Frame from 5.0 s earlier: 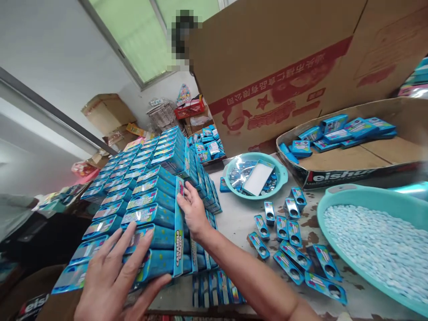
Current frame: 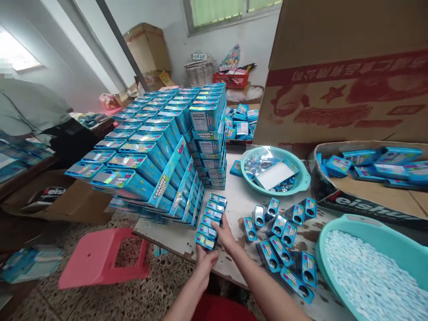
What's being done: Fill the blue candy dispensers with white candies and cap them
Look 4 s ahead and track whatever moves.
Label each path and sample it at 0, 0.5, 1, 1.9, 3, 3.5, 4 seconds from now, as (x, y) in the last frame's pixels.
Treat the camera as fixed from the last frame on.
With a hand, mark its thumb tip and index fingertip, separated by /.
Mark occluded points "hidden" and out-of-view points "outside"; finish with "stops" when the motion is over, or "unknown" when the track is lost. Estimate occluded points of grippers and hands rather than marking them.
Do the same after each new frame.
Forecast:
filled display tray of blue dispensers: (211, 222) (208, 206) stops
blue display tray with white bottom: (275, 176) (275, 176) (275, 176) (278, 170) (227, 233) stops
teal basin of white candies: (378, 272) (378, 272) (378, 272) (405, 293) (399, 291) stops
left hand: (217, 249)/(204, 236) (213, 233)/(205, 225) (220, 264)/(218, 257) (276, 183)/(271, 184) (229, 253)/(231, 249) unknown
right hand: (213, 225)/(220, 213) (210, 208)/(212, 199) (257, 293)/(252, 279) outside/(411, 313) (271, 184)/(271, 181) (257, 181)/(264, 182) (273, 211)/(270, 221)

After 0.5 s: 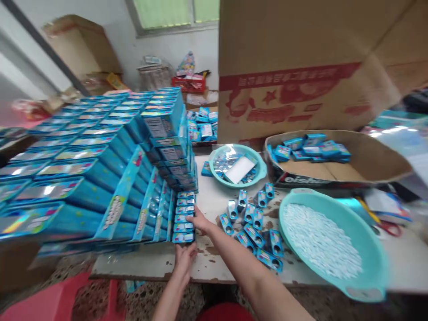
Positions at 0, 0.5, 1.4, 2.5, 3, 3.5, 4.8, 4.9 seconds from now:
blue display tray with white bottom: (239, 169) (239, 169) (243, 166) (208, 238) stops
handful of round blue caps: hidden hidden hidden hidden hidden (257, 221) (305, 264) (306, 264)
left hand: (195, 243)/(185, 237) (206, 274)/(204, 267) (243, 178)/(240, 179) (213, 259)/(214, 253) unknown
right hand: (187, 218)/(188, 207) (243, 289)/(237, 277) (353, 268)/(342, 255) (240, 180)/(239, 177) (228, 179)/(234, 179) (243, 206)/(243, 215) (298, 239)/(283, 251) (299, 238)/(283, 250)

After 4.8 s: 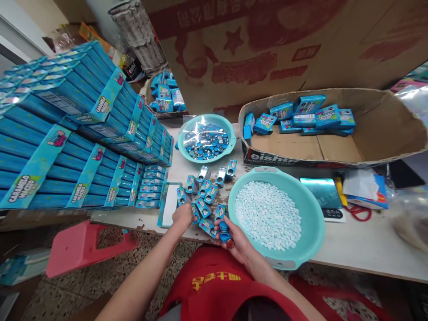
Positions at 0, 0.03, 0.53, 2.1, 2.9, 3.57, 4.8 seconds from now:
handful of round blue caps: (225, 234) (225, 234) (216, 233) (233, 239) (233, 241) (228, 232) (227, 223)
left hand: (193, 218)/(191, 210) (193, 218)/(191, 210) (218, 232)/(220, 221) (210, 228)/(209, 224) (215, 217)/(213, 210) (227, 232)/(230, 226) (202, 211)/(201, 206)
right hand: (223, 215)/(216, 221) (224, 214)/(216, 220) (210, 230)/(212, 234) (234, 230)/(230, 229) (235, 234)/(232, 230) (233, 226)/(232, 224) (231, 216)/(225, 216)

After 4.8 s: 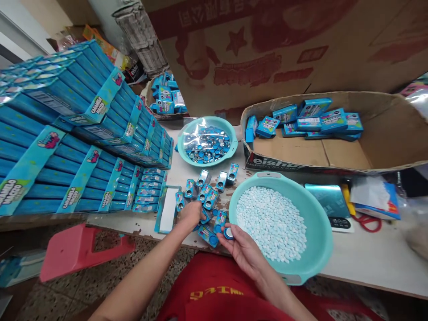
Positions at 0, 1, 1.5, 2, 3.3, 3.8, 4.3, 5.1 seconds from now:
handful of round blue caps: (228, 233) (208, 238) (200, 233) (204, 222) (220, 221) (202, 216) hidden hidden
left hand: (202, 217)/(201, 212) (204, 235)/(206, 231) (179, 208)/(178, 205) (182, 205)/(178, 198) (190, 191)/(186, 181) (198, 198)/(200, 199) (201, 180)/(199, 175) (198, 196)/(199, 189)
right hand: (233, 226)/(227, 224) (204, 236)/(209, 231) (200, 229)/(203, 225) (206, 220)/(207, 215) (207, 215)/(216, 215) (204, 217)/(205, 211) (215, 220)/(215, 218) (211, 224)/(215, 218)

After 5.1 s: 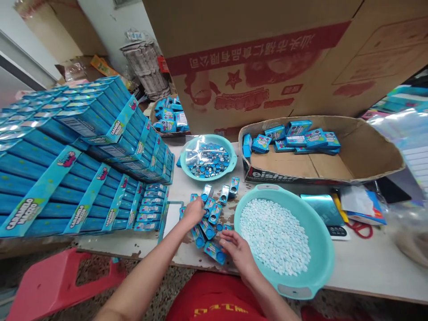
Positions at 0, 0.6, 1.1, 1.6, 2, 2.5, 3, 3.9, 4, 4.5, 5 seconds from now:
handful of round blue caps: hidden hidden hidden hidden (209, 164) (231, 205) (229, 222) (251, 230) (250, 235) (240, 233) (248, 240)
left hand: (202, 212)/(202, 205) (205, 212)/(203, 208) (204, 214)/(204, 209) (205, 214)/(204, 208) (206, 214)/(204, 209) (213, 200)/(213, 196) (218, 210)/(218, 210) (212, 216)/(211, 211) (213, 215)/(211, 210) (221, 215)/(218, 210) (220, 200)/(219, 196)
right hand: (221, 239)/(222, 234) (230, 201)/(226, 196) (205, 180)/(207, 175) (204, 180)/(207, 179) (208, 164)/(209, 164) (227, 191)/(221, 192) (222, 206)/(220, 210) (244, 217)/(240, 215) (241, 219)/(239, 217) (232, 225)/(234, 224) (242, 229)/(239, 224)

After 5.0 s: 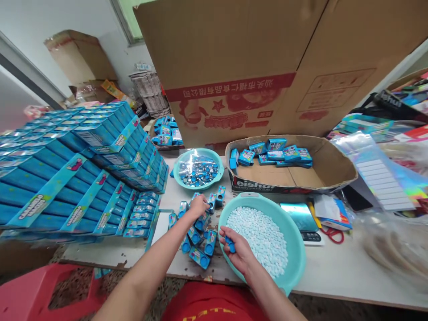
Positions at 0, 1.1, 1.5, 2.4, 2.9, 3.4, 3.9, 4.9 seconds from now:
blue display tray with white bottom: (160, 228) (160, 228) (160, 228) (160, 228) (160, 228) (160, 228) (157, 240) (154, 226)
handful of round blue caps: (229, 243) (240, 233) (248, 246) hidden hidden hidden hidden hidden
pair of blue candy dispensers: hidden hidden hidden (190, 237) (185, 245) (176, 253) (161, 224) (164, 217)
left hand: (208, 208)/(207, 204) (218, 198)/(217, 196) (222, 196)/(219, 190) (192, 248)/(181, 226) (187, 251)/(182, 232) (179, 261)/(170, 244) (160, 235)/(164, 216) (181, 235)/(175, 225)
right hand: (224, 233)/(222, 229) (240, 220)/(237, 222) (242, 228)/(240, 232) (214, 241)/(210, 242) (208, 250)/(208, 240) (194, 279)/(191, 276) (164, 260)/(162, 259) (206, 265)/(213, 249)

